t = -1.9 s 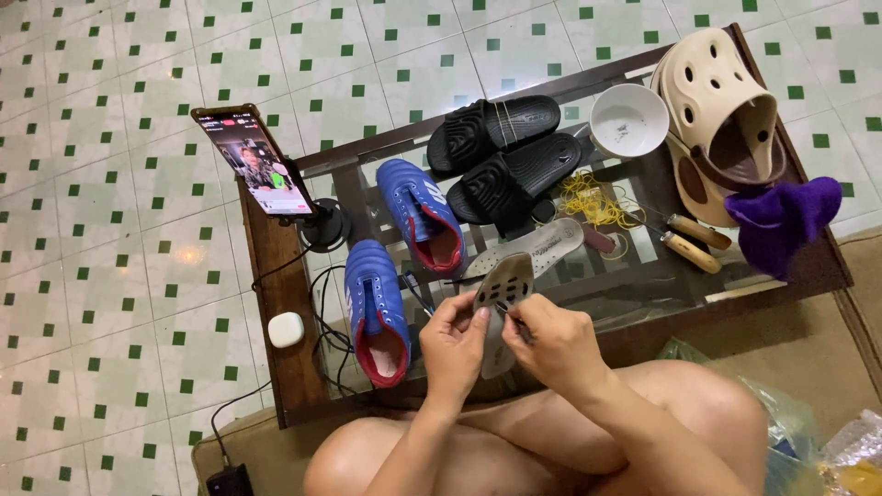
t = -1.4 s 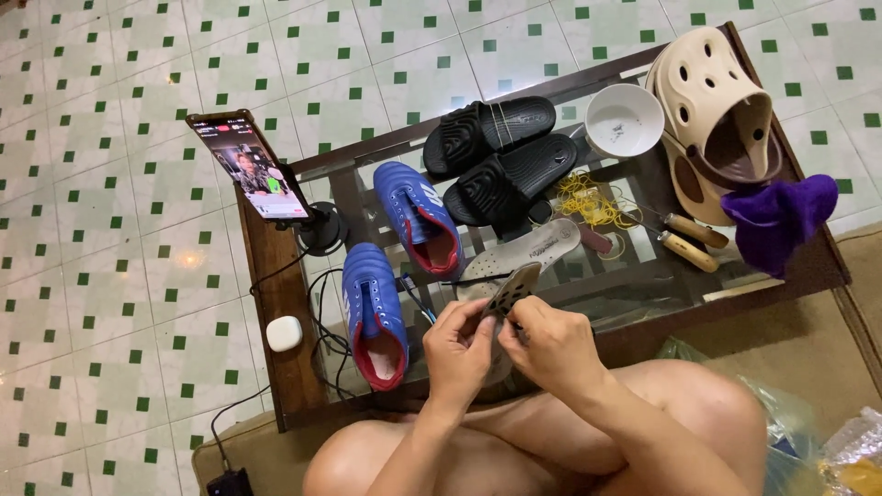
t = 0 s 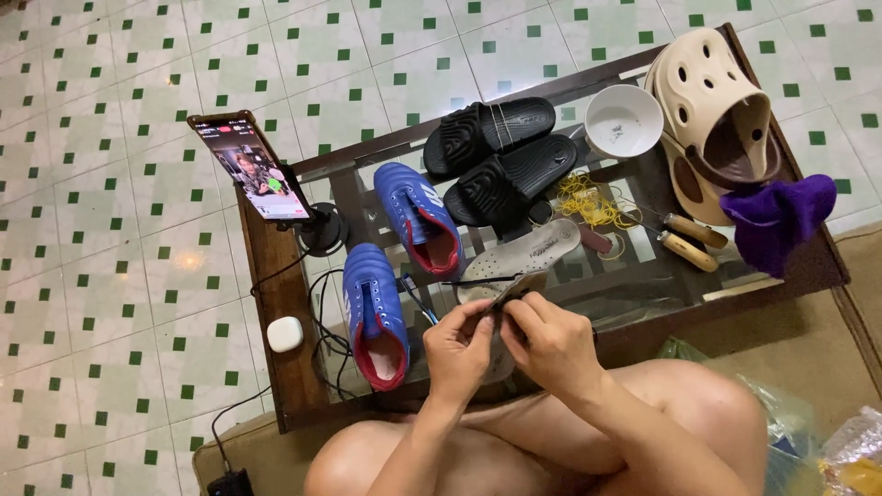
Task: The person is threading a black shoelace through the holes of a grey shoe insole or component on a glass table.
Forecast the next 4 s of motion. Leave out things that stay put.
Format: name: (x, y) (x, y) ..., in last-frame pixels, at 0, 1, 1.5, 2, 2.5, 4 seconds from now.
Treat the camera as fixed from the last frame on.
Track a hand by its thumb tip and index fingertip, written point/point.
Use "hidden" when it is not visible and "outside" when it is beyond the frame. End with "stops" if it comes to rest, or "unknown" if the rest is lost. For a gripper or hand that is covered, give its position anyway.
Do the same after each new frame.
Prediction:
grey insole with black lacing: (507, 303) (508, 326) (514, 333) (515, 359) (483, 372) (510, 354)
black shoelace: (496, 309) (506, 344) (511, 352) (515, 382) (476, 401) (491, 366)
left hand: (488, 319)/(492, 304) (485, 311)/(477, 295) (493, 316)/(482, 300) (494, 337)/(483, 308) (460, 343)/(450, 306) (483, 338)/(468, 306)
right hand: (503, 314)/(507, 316) (521, 306)/(511, 312) (505, 319)/(509, 325) (525, 301)/(525, 303) (585, 281)/(591, 282) (517, 353)/(518, 341)

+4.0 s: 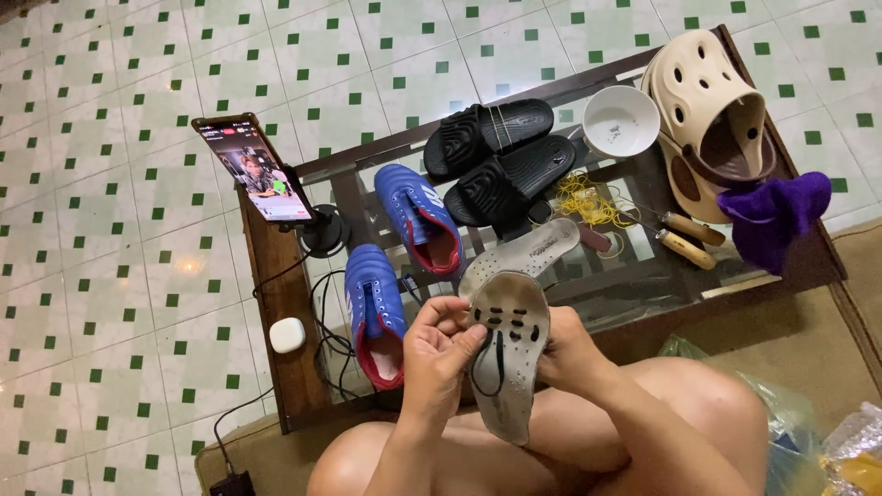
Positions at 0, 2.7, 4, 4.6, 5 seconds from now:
grey insole with black lacing: (509, 353) (413, 316) (453, 330) (473, 317) (488, 317)
black shoelace: (489, 365) (627, 307) (529, 305) stops
left hand: (481, 337)/(466, 305) (387, 304)/(362, 297) (427, 312)/(421, 300) (440, 316)/(428, 294) (461, 308)/(437, 290)
right hand: (515, 352)/(516, 339) (874, 269)/(849, 257) (569, 269)/(558, 243) (567, 302)/(565, 291) (543, 306)/(537, 316)

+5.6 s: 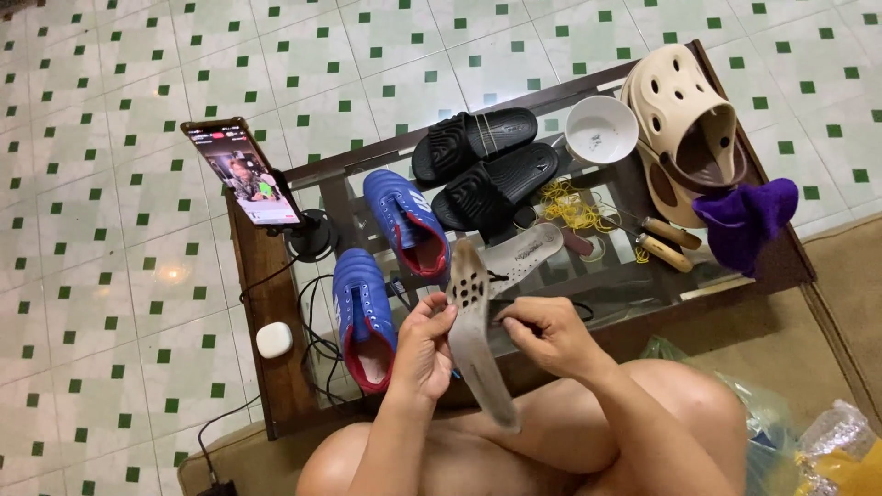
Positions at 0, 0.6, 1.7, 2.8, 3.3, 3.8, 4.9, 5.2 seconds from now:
grey insole with black lacing: (473, 331) (487, 335) (503, 338) (503, 334) (506, 357) (515, 328) (493, 296) (495, 290)
black shoelace: (504, 303) (548, 301) (502, 311) (498, 311) (489, 302) (498, 333) (517, 351) (493, 314)
left hand: (451, 305)/(441, 296) (457, 317)/(442, 296) (472, 322)/(465, 308) (477, 320)/(478, 313) (489, 328)/(493, 316) (485, 326)/(471, 314) (469, 303)/(479, 290) (475, 308)/(482, 296)
right hand: (507, 317)/(495, 326) (512, 341)/(516, 338) (489, 338)/(480, 325) (538, 337)/(522, 322) (500, 322)/(487, 315) (528, 368)/(530, 381) (670, 453)/(676, 459) (491, 328)/(492, 325)

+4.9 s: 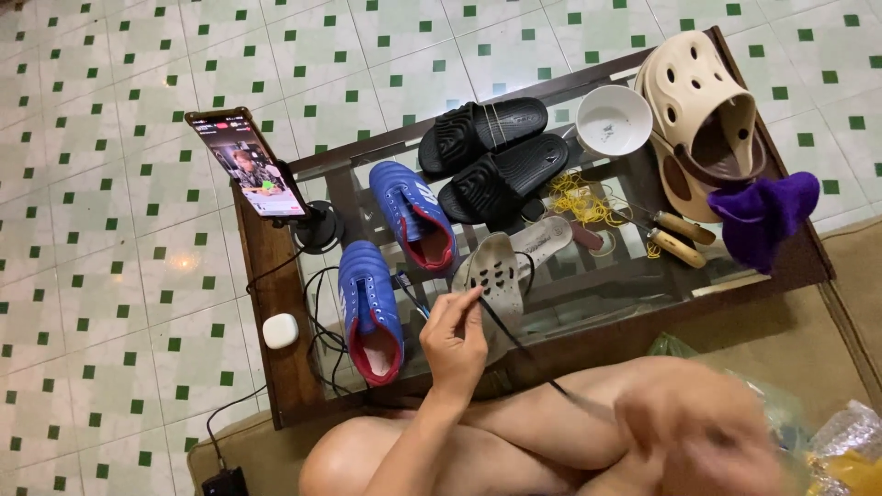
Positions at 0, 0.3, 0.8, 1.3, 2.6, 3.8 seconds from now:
grey insole with black lacing: (498, 292) (500, 286) (497, 292) (497, 294) (480, 296) (490, 307)
black shoelace: (521, 349) (498, 310) (515, 391) (535, 385) (557, 318) (499, 312)
left hand: (473, 299)/(484, 285) (479, 304)/(486, 291) (470, 300)/(478, 288) (472, 303)/(476, 290) (462, 303)/(457, 281) (471, 308)/(471, 279)
right hand: (678, 457)/(684, 463) (495, 324)/(497, 321) (533, 473)/(550, 480) (603, 461)/(610, 461) (670, 228)/(660, 223) (523, 316)/(513, 316)

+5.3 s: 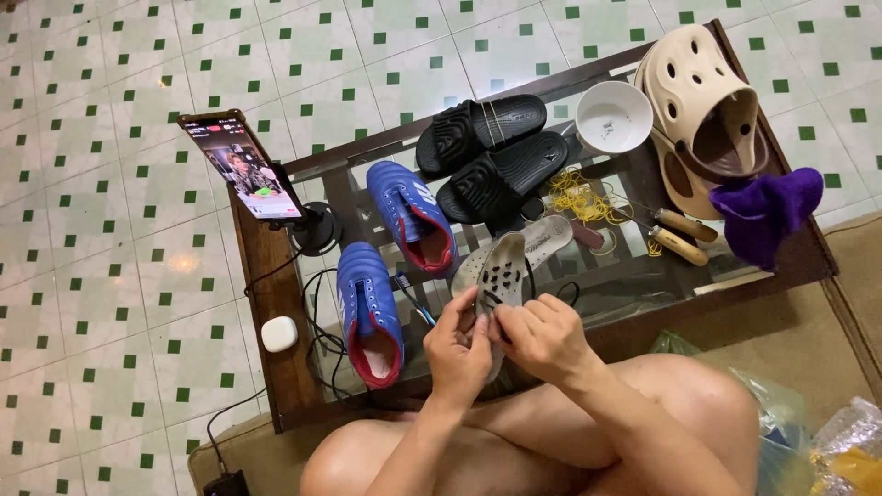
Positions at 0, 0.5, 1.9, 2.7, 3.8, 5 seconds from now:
grey insole with black lacing: (499, 295) (502, 294) (502, 316) (514, 321) (499, 370) (526, 345)
black shoelace: (493, 299) (497, 301) (507, 334) (511, 345) (472, 368) (489, 351)
left hand: (484, 317)/(476, 287) (487, 317)/(476, 286) (472, 311)/(460, 291) (483, 308)/(472, 295) (465, 345)/(450, 314) (487, 334)/(471, 300)
right hand: (497, 312)/(500, 313) (508, 311)/(511, 317) (562, 287)/(538, 290) (503, 304)/(497, 305) (575, 242)/(590, 245) (520, 303)/(529, 294)

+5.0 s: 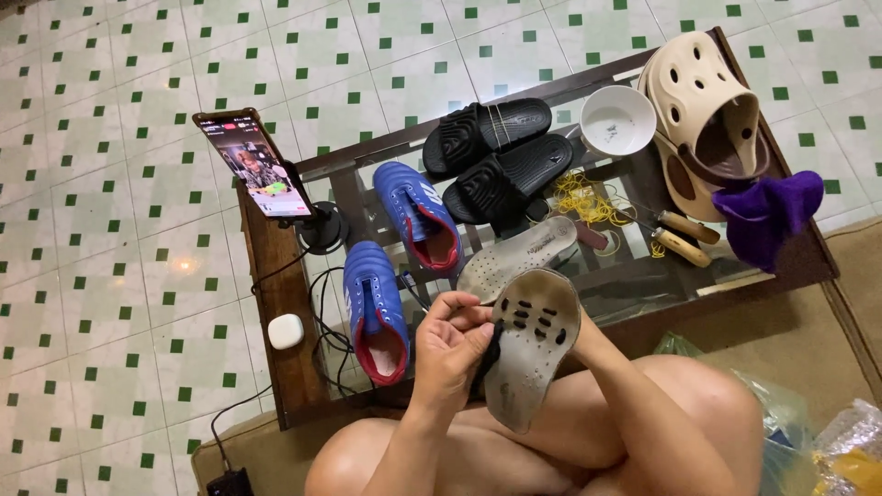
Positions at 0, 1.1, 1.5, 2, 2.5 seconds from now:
grey insole with black lacing: (529, 346) (524, 345) (521, 341) (515, 316) (512, 315)
black shoelace: (491, 353) (526, 315) (523, 309) (512, 294) (511, 292)
left hand: (490, 334)/(474, 301) (485, 331)/(467, 300) (487, 333)/(469, 300) (488, 314)/(472, 295) (480, 314)/(473, 288)
right hand: (522, 305)/(530, 296) (535, 306)/(522, 286) (544, 328)/(514, 300) (506, 298)/(514, 308) (503, 293)/(508, 313)

